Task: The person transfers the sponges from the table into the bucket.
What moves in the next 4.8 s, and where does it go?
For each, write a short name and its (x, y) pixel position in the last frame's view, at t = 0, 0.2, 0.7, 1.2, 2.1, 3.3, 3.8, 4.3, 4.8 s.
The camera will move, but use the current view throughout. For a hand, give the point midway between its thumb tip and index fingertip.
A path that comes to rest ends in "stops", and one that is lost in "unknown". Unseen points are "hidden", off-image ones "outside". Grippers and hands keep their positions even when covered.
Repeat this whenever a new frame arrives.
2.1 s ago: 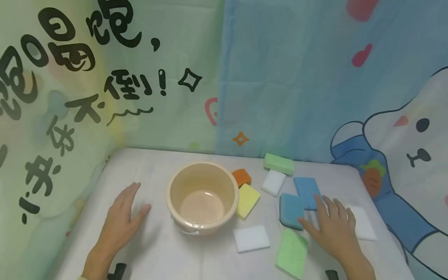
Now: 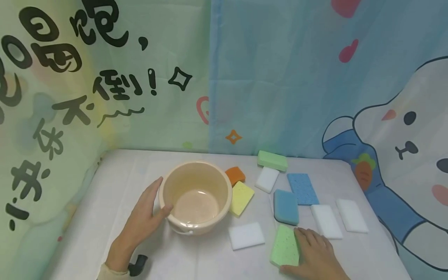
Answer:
light green speckled sponge: (285, 247) (285, 247) (284, 247) (282, 244) (273, 229) (263, 213) (257, 201) (239, 190) (217, 184)
right hand: (298, 241) (297, 242) (296, 242) (294, 237) (283, 222) (275, 209) (269, 198) (254, 187) (233, 179)

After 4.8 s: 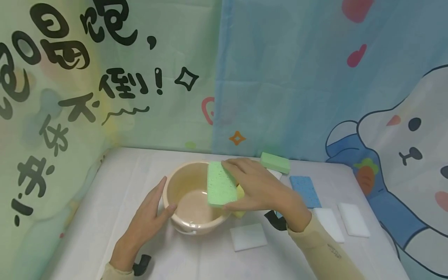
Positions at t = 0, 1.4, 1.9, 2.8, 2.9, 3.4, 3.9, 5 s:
light green speckled sponge: (222, 184) (203, 207) stops
right hand: (237, 181) (222, 181) (243, 176) (260, 183) (260, 183) (259, 183) (256, 187) (249, 193)

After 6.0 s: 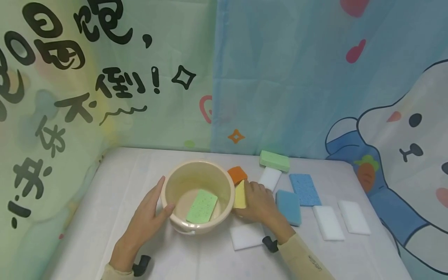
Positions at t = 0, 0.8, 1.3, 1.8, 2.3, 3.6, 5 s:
yellow sponge: (242, 195) (249, 191) (254, 187) (253, 182) (230, 180) (204, 205) (204, 205)
right hand: (251, 190) (261, 186) (266, 183) (265, 178) (242, 177) (225, 176) (287, 186)

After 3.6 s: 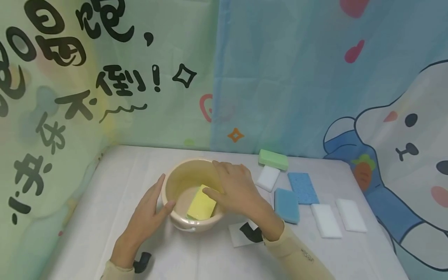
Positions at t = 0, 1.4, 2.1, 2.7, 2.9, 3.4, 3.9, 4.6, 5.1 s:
thick blue sponge with dark scouring pad: (286, 206) (286, 206) (286, 206) (286, 206) (286, 206) (287, 205) (287, 205) (282, 196) (276, 189)
right hand: (225, 174) (287, 184) (296, 197) (295, 201) (295, 201) (294, 201) (295, 200) (292, 190) (288, 185)

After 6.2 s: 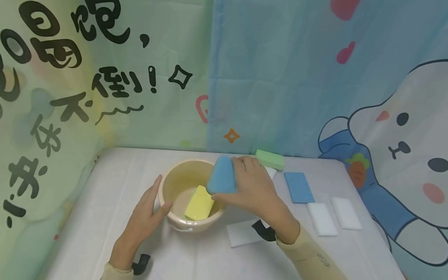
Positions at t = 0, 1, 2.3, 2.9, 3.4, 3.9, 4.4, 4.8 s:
thick blue sponge with dark scouring pad: (223, 177) (201, 201) stops
right hand: (238, 175) (216, 187) (262, 186) (272, 199) (270, 215) (268, 223) (268, 223) (269, 220)

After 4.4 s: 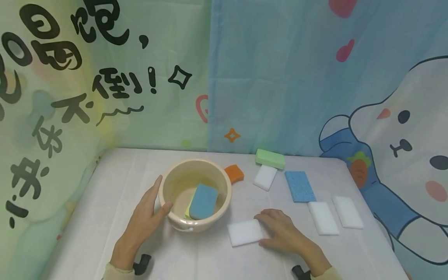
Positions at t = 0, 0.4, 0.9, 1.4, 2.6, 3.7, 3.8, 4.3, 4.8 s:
white rectangular sponge: (246, 233) (246, 228) (245, 217) (242, 206) (214, 189) (214, 196) (215, 196) (210, 194) (190, 197)
right hand: (269, 223) (270, 219) (270, 209) (270, 197) (239, 179) (233, 189) (233, 189) (225, 188) (220, 187)

